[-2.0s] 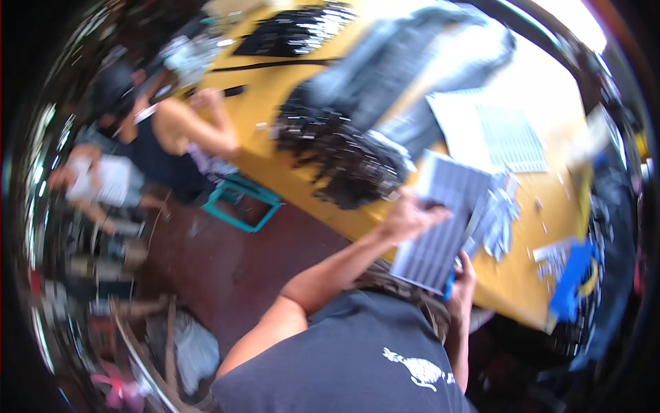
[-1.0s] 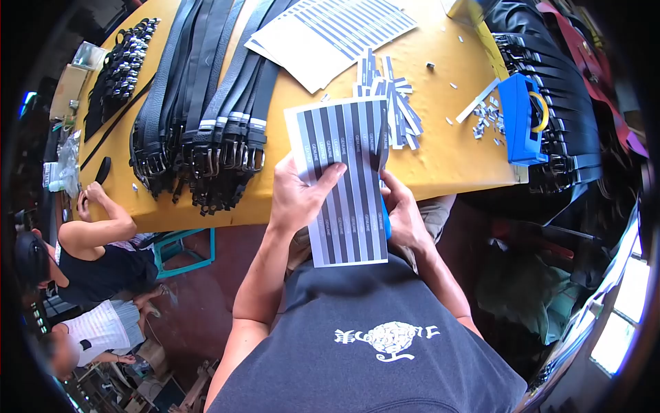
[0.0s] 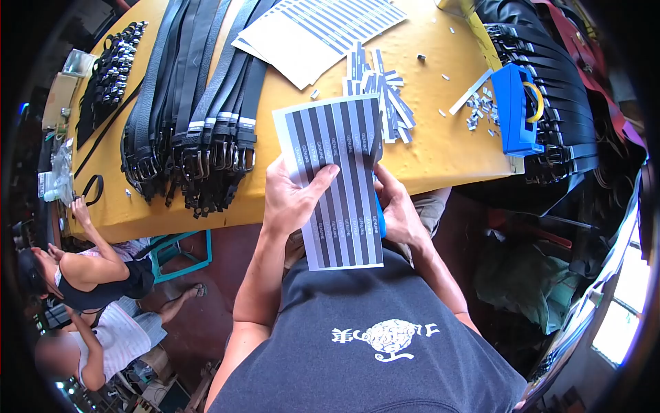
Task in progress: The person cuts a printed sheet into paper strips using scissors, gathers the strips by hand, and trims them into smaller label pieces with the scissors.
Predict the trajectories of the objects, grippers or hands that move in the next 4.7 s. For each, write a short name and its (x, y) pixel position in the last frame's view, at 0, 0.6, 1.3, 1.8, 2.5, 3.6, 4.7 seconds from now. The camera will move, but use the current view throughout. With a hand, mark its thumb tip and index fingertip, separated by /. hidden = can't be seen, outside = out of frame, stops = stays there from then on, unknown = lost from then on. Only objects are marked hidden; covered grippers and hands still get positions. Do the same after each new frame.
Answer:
striped printed label sheet: (334, 183) (332, 182) (333, 178) (331, 179) (332, 178) (332, 159) (324, 129)
blue-handled scissors: (377, 198) (375, 197) (376, 195) (374, 194) (374, 191) (374, 172) (392, 134)
left hand: (332, 167)/(328, 150) (330, 167)/(326, 150) (331, 166)/(327, 149) (330, 167)/(327, 151) (330, 167)/(328, 153) (333, 143)/(333, 130) (331, 154)/(333, 146)
right hand: (351, 214)/(357, 161) (349, 212)/(356, 159) (350, 210)/(356, 161) (349, 211)/(353, 164) (350, 205)/(353, 168) (350, 181)/(355, 153) (365, 159)/(376, 132)

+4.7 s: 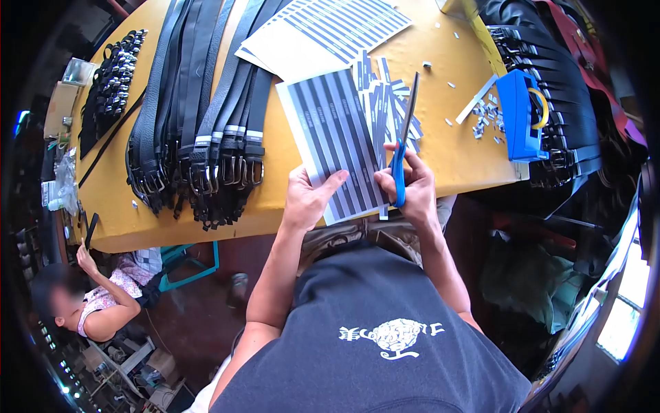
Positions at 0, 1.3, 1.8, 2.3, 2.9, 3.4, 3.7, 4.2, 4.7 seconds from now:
striped printed label sheet: (334, 145) (295, 97) (303, 105) hidden hidden (308, 107) stops
blue-handled scissors: (401, 149) (363, 199) (353, 200) (357, 200) (357, 197) stops
left hand: (341, 170)/(344, 162) (315, 144)/(311, 128) (323, 158)/(318, 137) unknown
right hand: (375, 175)/(385, 146) (346, 236)/(349, 205) (338, 245)/(343, 205) (341, 244)/(345, 203) (341, 240)/(346, 202) (343, 236)/(346, 201) stops

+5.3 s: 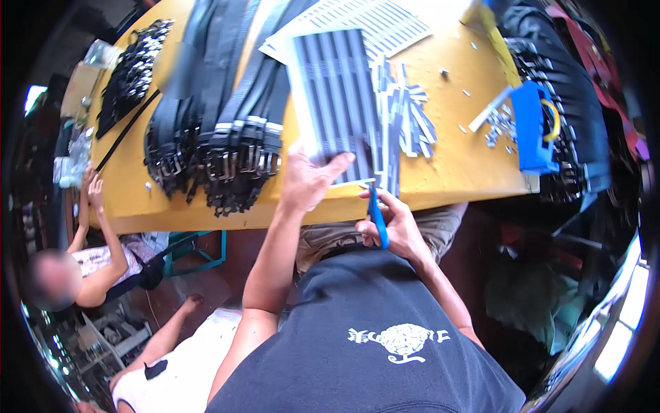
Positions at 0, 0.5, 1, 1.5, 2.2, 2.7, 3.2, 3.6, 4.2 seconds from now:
striped printed label sheet: (333, 107) (315, 127) (430, 149) (484, 180) (487, 207) (483, 193) (475, 188) (463, 177) (476, 182)
blue-handled scissors: (372, 191) (418, 189) (481, 162) (517, 191) (518, 220) (518, 205) (511, 202) (501, 191) (513, 193)
bunch of long paper strips: (389, 139) (389, 139) (389, 139) (389, 139) (379, 122) (369, 127) (354, 127) (320, 118) (324, 116)
long paper strip: hidden hidden hidden hidden hidden hidden (360, 143) (352, 153) (343, 130)
left hand: (351, 155)/(347, 135) (335, 168)/(332, 152) (418, 189)/(421, 169) (401, 181)/(374, 163) (368, 161)/(351, 140) (359, 160)/(347, 152) (337, 157)/(329, 157) (315, 155)/(306, 147) (344, 152)/(340, 142)
right hand: (357, 227)/(361, 196) (396, 211)/(402, 182) (458, 181)/(469, 157) (493, 198)/(505, 183) (495, 226)/(508, 212) (494, 211)/(506, 199) (485, 207)/(498, 197) (476, 196)/(490, 186) (488, 198)/(502, 187)

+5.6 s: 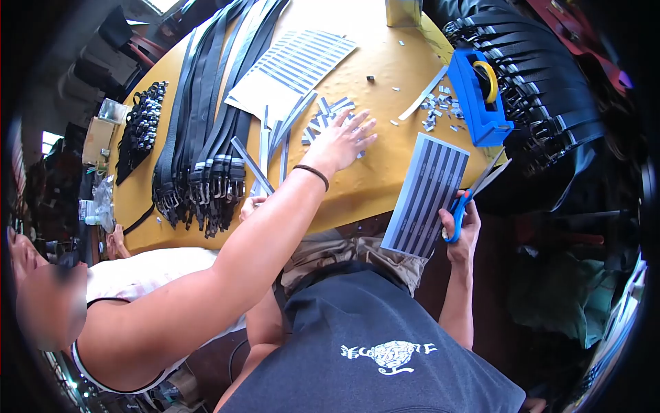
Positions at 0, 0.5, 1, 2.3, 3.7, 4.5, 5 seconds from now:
striped printed label sheet: (426, 196) (418, 189) (407, 175) (403, 184) (400, 181) (316, 160) (279, 154)
blue-handled scissors: (467, 196) (462, 184) (461, 204) (420, 254) (417, 250) (359, 226) (325, 213)
left hand: (292, 214)/(291, 219) (367, 228)/(374, 229) (410, 194)/(410, 187) (408, 204)/(404, 192) (405, 204)/(402, 194) (325, 184)/(326, 177) (287, 176)/(288, 165)
right hand: (441, 212)/(454, 194) (436, 202)/(447, 182) (428, 227)/(444, 202) (404, 276)/(413, 252) (399, 265)/(405, 239) (342, 244)/(345, 216) (310, 232)/(315, 209)

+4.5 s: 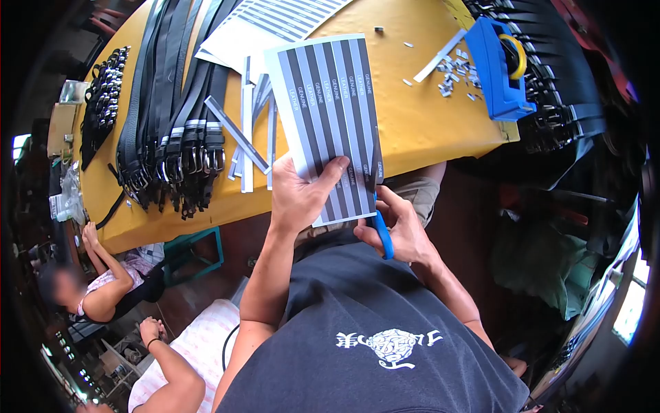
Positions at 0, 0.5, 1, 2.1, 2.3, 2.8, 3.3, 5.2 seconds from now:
striped printed label sheet: (329, 128) (276, 119) (259, 122) (261, 114) (261, 114) (277, 139) (276, 139) (274, 165)
blue-handled scissors: (376, 206) (336, 192) (323, 188) (327, 179) (327, 178) (329, 180) (324, 178) (321, 174)
left hand: (342, 159)/(341, 149) (289, 148)/(288, 133) (273, 147)/(272, 133) (277, 140)/(277, 130) (272, 138)/(273, 127) (282, 143)/(285, 133) (279, 143)/(283, 134) (273, 140)/(277, 133)
right hand: (358, 229)/(358, 194) (319, 216)/(321, 184) (305, 210)/(310, 179) (307, 199)/(311, 176) (308, 200)/(314, 176) (304, 198)/(310, 163) (299, 194)/(306, 159) (297, 193)/(303, 158)

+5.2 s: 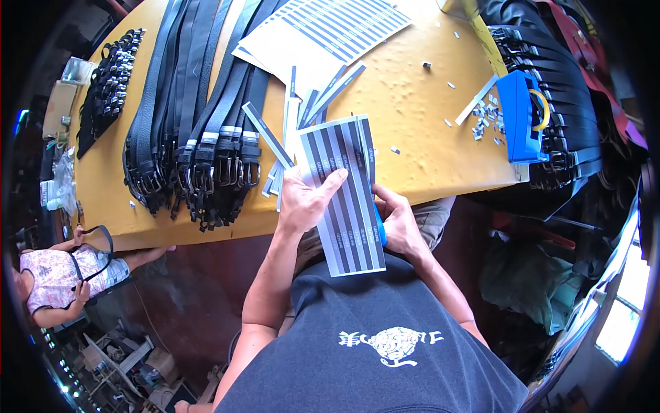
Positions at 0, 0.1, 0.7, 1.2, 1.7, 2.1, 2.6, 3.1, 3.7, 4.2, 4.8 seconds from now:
striped printed label sheet: (340, 196) (340, 196) (340, 196) (334, 170) (311, 146) (285, 121) (312, 112) (311, 113) (311, 114) (312, 114) (306, 113)
blue-handled scissors: (376, 206) (376, 206) (375, 201) (363, 173) (363, 143) (373, 165) (359, 203) stops
narrow printed paper strip: hidden hidden (366, 162) (363, 151) (360, 141) stops
left hand: (341, 171)/(344, 163) (340, 170)/(344, 164) (341, 172)/(344, 165) (330, 143)/(333, 136) (309, 120)/(311, 117) (309, 143)/(308, 132) (332, 141)/(328, 126) (334, 143)/(330, 126) unknown
right hand: (355, 223)/(356, 187) (355, 223)/(356, 187) (355, 221)/(356, 188) (345, 192)/(347, 164) (348, 174)/(351, 149) (349, 206)/(357, 172) (344, 254)/(348, 207) (345, 255)/(346, 207) (345, 256)/(346, 207) (345, 251)/(347, 208) (345, 245)/(348, 208)

